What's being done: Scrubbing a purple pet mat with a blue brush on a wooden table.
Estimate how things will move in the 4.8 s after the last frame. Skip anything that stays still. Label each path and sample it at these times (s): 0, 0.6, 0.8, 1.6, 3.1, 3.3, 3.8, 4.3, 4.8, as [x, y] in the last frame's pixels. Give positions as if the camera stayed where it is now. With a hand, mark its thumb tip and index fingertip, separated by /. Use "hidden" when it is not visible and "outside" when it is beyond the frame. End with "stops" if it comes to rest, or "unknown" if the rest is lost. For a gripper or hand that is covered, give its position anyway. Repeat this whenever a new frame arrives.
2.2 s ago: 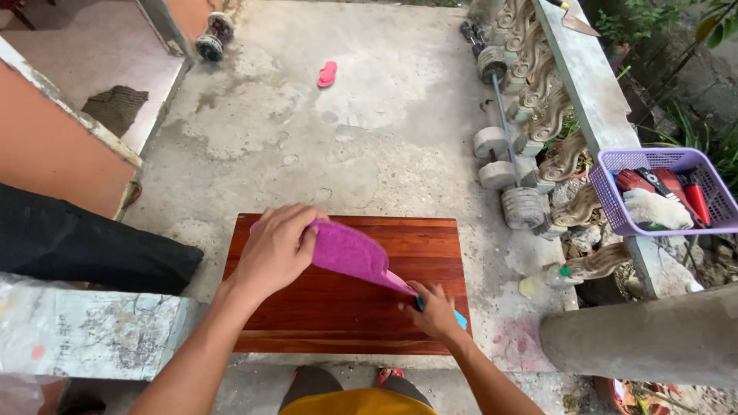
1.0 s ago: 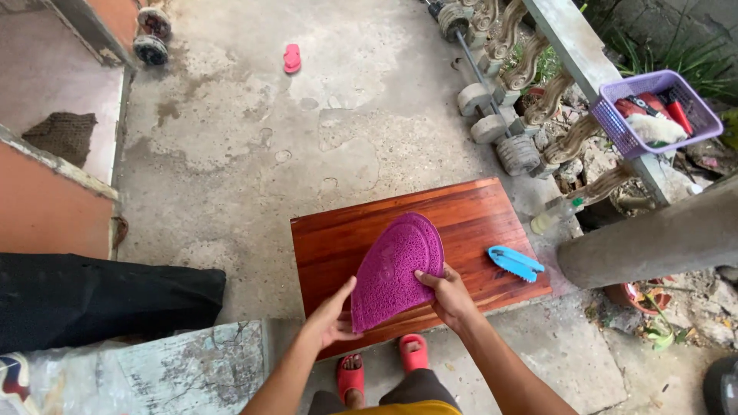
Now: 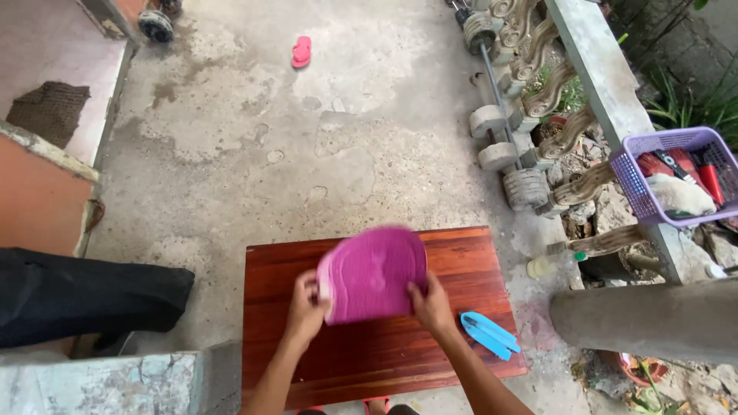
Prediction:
purple pet mat: [374, 277] [370, 288] [361, 280] [353, 204] [389, 273] [374, 286] [355, 315] [355, 360] [424, 323]
left hand: [330, 302]/[315, 276] [341, 320]/[322, 311] [330, 302]/[318, 289] [312, 255]/[286, 234] [343, 294]/[320, 270] [329, 315]/[314, 309] [323, 297]/[325, 285] [341, 312]/[340, 280] [368, 334]/[381, 309]
right hand: [409, 284]/[411, 275] [402, 305]/[406, 307] [401, 273]/[401, 275] [401, 235]/[397, 228] [419, 311]/[422, 321] [404, 340]/[409, 344] [396, 322]/[423, 278] [393, 362]/[393, 338] [477, 350]/[474, 330]

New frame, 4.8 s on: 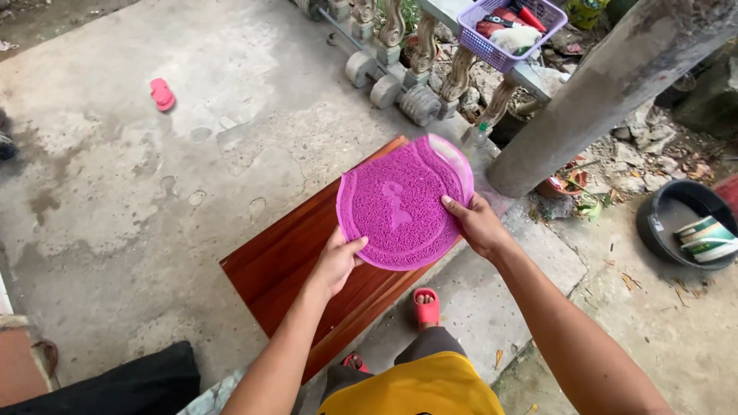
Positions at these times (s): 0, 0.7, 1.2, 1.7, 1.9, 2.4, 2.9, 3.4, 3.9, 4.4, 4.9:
purple pet mat: [402, 204] [398, 130] [401, 163] [399, 188] [397, 198] [397, 191] [391, 187] stops
blue scrub brush: [461, 200] [461, 200] [461, 200] [457, 199] [461, 196] [410, 185] [398, 167] [404, 149] [400, 124] [386, 145] [403, 174]
left hand: [367, 238]/[367, 219] [376, 168]/[362, 153] [379, 193]/[367, 190] [387, 216]/[366, 209] [385, 233]/[363, 219] [406, 224]/[372, 195] [404, 217]/[379, 186] [407, 216]/[374, 183] stops
right hand: [446, 195]/[439, 187] [433, 148]/[438, 143] [434, 162]/[435, 164] [452, 228]/[447, 216] [451, 217]/[452, 212] [403, 209]/[411, 193] [394, 189]/[406, 178] [400, 174]/[410, 164] [397, 149]/[407, 137] [382, 172]/[390, 160] [401, 202]/[407, 189]

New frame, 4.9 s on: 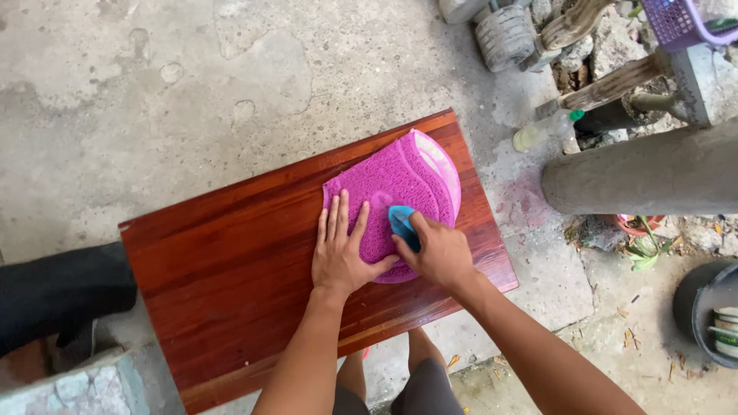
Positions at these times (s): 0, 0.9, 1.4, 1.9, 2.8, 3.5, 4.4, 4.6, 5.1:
purple pet mat: [392, 207] [337, 262] [336, 261] [331, 256] [325, 252] [333, 262] [356, 235] [345, 242] [345, 241]
blue scrub brush: [404, 227] [341, 249] [346, 215] [371, 214] [357, 202] [337, 208] [357, 271] [347, 281] [390, 269]
left hand: [396, 259]/[364, 200] [330, 273]/[311, 246] [328, 272]/[309, 240] [325, 268]/[305, 236] [322, 263]/[298, 236] [328, 272]/[312, 240] [331, 268]/[325, 243] [330, 263]/[330, 233] [353, 276]/[338, 226]
right hand: [395, 239]/[411, 221] [339, 262]/[351, 242] [344, 224]/[363, 203] [368, 230]/[383, 210] [356, 219]/[360, 189] [332, 221]/[350, 205] [351, 283]/[373, 265] [340, 293]/[360, 275] [387, 277]/[411, 269]

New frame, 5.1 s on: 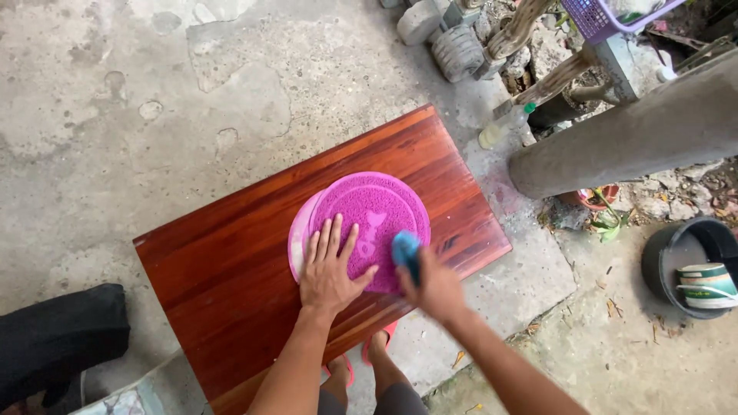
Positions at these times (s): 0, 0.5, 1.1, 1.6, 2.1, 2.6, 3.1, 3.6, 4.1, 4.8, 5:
purple pet mat: [362, 234] [365, 230] [396, 211] [395, 207] [394, 205] [392, 204] [391, 205] [389, 204] [391, 202] [388, 208] [386, 225]
blue scrub brush: [406, 255] [465, 194] [453, 199] [427, 203] [447, 177] [436, 193] [440, 195] [422, 149] [421, 148] [440, 251] [442, 251]
left hand: [373, 266]/[353, 221] [377, 266]/[357, 218] [411, 246]/[390, 202] [413, 242]/[390, 200] [413, 242]/[391, 200] [412, 241]/[388, 200] [412, 241]/[388, 199] [412, 238]/[386, 197] [412, 236]/[388, 195] [400, 240]/[377, 201] [396, 250]/[372, 221]
right hand: [404, 263]/[424, 253] [455, 203]/[478, 190] [443, 206]/[464, 196] [417, 213]/[437, 204] [437, 185]/[456, 179] [426, 200]/[445, 192] [429, 203]/[448, 192] [410, 158]/[430, 148] [409, 160]/[426, 147] [426, 258]/[448, 254] [428, 262]/[453, 259]

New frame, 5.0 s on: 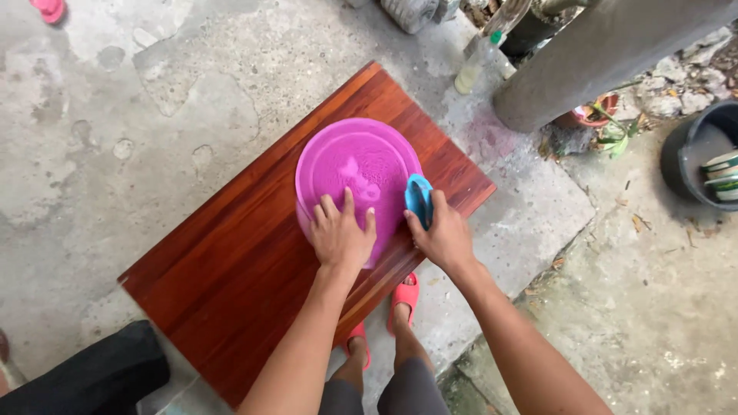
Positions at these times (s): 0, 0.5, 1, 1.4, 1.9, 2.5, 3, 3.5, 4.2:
purple pet mat: [357, 188] [337, 212] [327, 204] [326, 198] [323, 197] [353, 189] [344, 189] stops
blue scrub brush: [419, 199] [390, 206] [376, 192] [363, 154] [422, 216] [417, 187] [404, 133] [408, 137] [398, 141]
left hand: [373, 209]/[344, 188] [366, 209]/[358, 171] [360, 204]/[342, 162] [360, 190]/[332, 153] [349, 184]/[319, 155] [378, 171]/[362, 146] [385, 170]/[381, 140] [385, 170]/[381, 139] [380, 165]/[371, 137]
right hand: [407, 214]/[432, 205] [381, 218]/[401, 205] [365, 202]/[385, 186] [354, 161]/[374, 149] [410, 225]/[430, 213] [407, 193]/[428, 187] [394, 139]/[414, 133] [398, 141]/[418, 137] [387, 147]/[407, 142]

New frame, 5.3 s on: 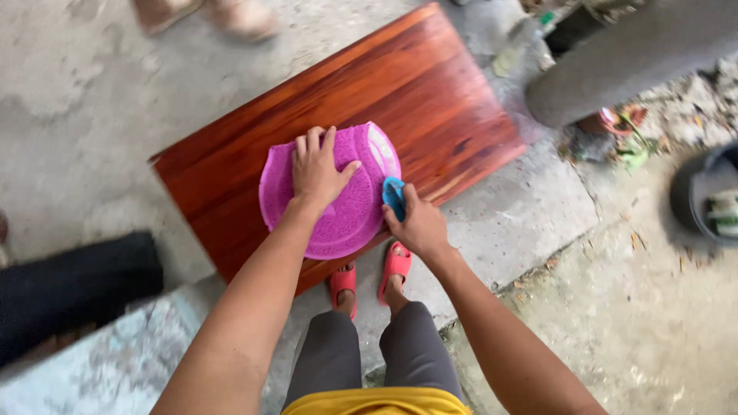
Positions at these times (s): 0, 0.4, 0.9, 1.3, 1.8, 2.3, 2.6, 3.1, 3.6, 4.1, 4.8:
purple pet mat: [330, 190] [291, 217] [252, 245] [246, 247] [240, 246] [239, 246] [237, 244] [243, 243] [237, 258] stops
blue scrub brush: [394, 198] [355, 206] [303, 227] [274, 232] [256, 221] [251, 219] [290, 251] [263, 224] [275, 222] [237, 191] [229, 219]
left hand: [358, 166]/[331, 126] [299, 211]/[268, 180] [262, 257]/[213, 240] [252, 252]/[221, 233] [251, 250]/[214, 232] [250, 249]/[216, 234] [248, 247]/[213, 232] [253, 245]/[218, 229] [247, 260]/[214, 242] [246, 253]/[213, 242] [247, 252]/[214, 240]
right hand: [385, 207]/[405, 196] [349, 217]/[364, 198] [300, 245]/[311, 221] [269, 247]/[284, 226] [251, 236]/[265, 213] [246, 233]/[259, 208] [286, 263]/[298, 239] [263, 240]/[271, 212] [285, 235]/[276, 209] [240, 208]/[241, 178] [234, 233]/[226, 204]

